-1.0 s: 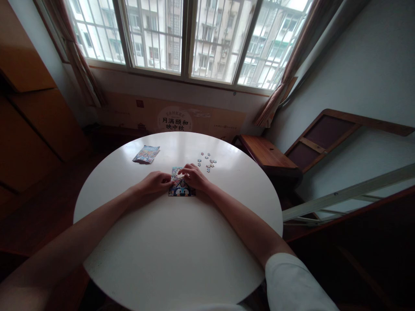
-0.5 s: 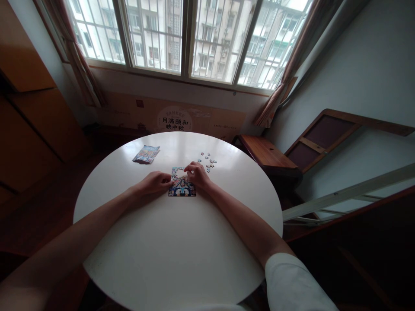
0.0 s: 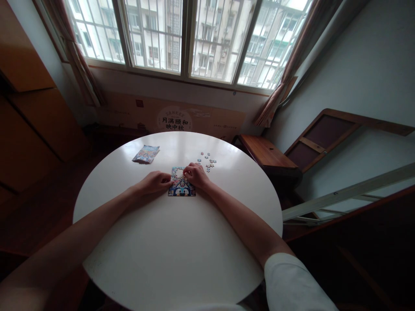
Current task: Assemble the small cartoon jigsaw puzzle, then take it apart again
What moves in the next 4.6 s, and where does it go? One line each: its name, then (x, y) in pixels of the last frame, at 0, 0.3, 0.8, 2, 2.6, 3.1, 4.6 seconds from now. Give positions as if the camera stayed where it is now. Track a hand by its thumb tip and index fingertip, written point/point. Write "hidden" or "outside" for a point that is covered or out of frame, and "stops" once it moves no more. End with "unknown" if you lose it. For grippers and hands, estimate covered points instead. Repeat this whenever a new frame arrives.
small jigsaw piece: (184, 173) (184, 173) (184, 173) (184, 173) (184, 172) (190, 166) (188, 167)
right hand: (186, 173)/(183, 175) (186, 173)/(183, 175) (186, 173)/(182, 175) (185, 173)/(182, 174) (185, 173)/(182, 174) (194, 166)/(187, 165) (191, 168)/(186, 168)

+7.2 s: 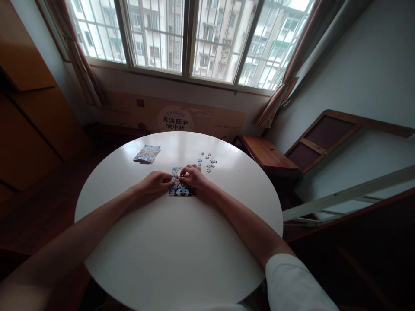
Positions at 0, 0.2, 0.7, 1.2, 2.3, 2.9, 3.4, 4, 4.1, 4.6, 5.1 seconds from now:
small jigsaw piece: (180, 178) (180, 176) (182, 176) (182, 177) (182, 179) (180, 178) (191, 173) (190, 178) stops
left hand: (175, 183)/(164, 186) (175, 183)/(165, 186) (177, 180)/(178, 176) (179, 180)/(179, 179) (180, 181)/(179, 178) (180, 180)/(179, 175) (177, 184)/(178, 183) stops
right hand: (179, 179)/(181, 178) (181, 178)/(181, 178) (183, 178)/(184, 177) (184, 178)/(183, 178) (182, 180)/(183, 179) (180, 180)/(181, 179) (192, 175)/(193, 175) (191, 179)/(191, 179) (191, 179)/(191, 179) (190, 180)/(190, 180) (187, 182)/(188, 180)

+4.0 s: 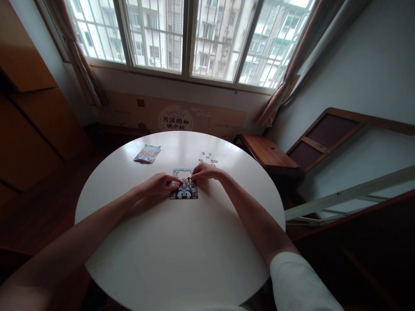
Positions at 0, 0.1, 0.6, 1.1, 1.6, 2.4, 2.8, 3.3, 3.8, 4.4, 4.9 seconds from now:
small jigsaw piece: (191, 178) (191, 178) (190, 178) (188, 180) (188, 180) (188, 179) (191, 175) (191, 179) (191, 179) (213, 156) (219, 163)
right hand: (192, 179)/(192, 179) (192, 179)/(192, 179) (191, 180)/(191, 180) (188, 182)/(189, 180) (189, 182)/(190, 180) (189, 179)/(189, 179) (193, 175)/(190, 176) (192, 181)/(190, 179) (192, 182)/(191, 180) (214, 156)/(214, 155) (221, 164)/(219, 162)

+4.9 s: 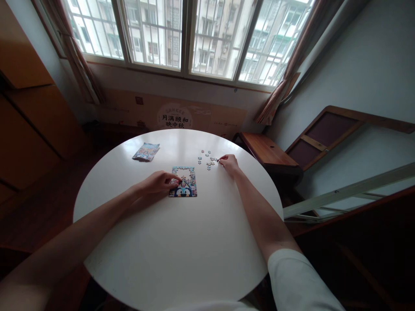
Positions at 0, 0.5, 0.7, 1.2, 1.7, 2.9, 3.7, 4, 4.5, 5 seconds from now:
small jigsaw piece: (211, 158) (211, 158) (211, 158) (209, 158) hidden (186, 177) stops
right hand: (220, 162)/(219, 160) (217, 159)/(216, 157) (212, 159)/(211, 159) (208, 161)/(209, 160) unknown

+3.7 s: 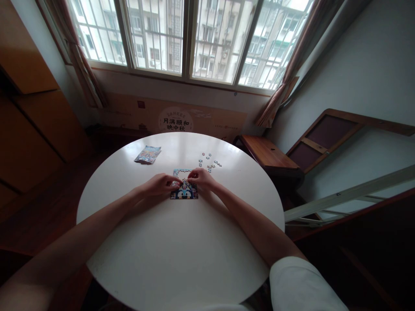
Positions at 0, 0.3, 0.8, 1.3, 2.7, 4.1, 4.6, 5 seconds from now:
left hand: (179, 187)/(180, 184) (179, 187)/(180, 184) (179, 187)/(180, 184) (179, 186)/(180, 184) (179, 186)/(165, 187) stops
right hand: (188, 180)/(188, 180) (192, 175)/(190, 175) (192, 175)/(191, 175) (219, 161)/(215, 159) (221, 166)/(221, 166) stops

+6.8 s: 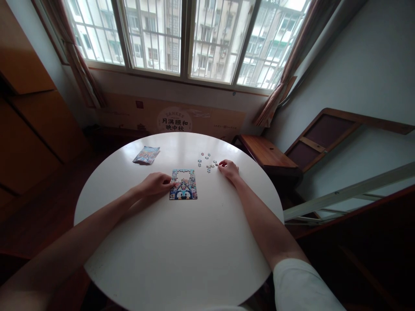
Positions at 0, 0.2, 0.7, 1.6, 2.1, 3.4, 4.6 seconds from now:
small jigsaw piece: (218, 165) (218, 165) (218, 165) (218, 165) (218, 165) (187, 168) (179, 180)
right hand: (219, 166)/(219, 166) (220, 166)/(219, 166) (220, 166)/(219, 166) (220, 166)/(219, 166) (220, 166)/(219, 165) (187, 169)/(188, 167) (181, 180)/(180, 180)

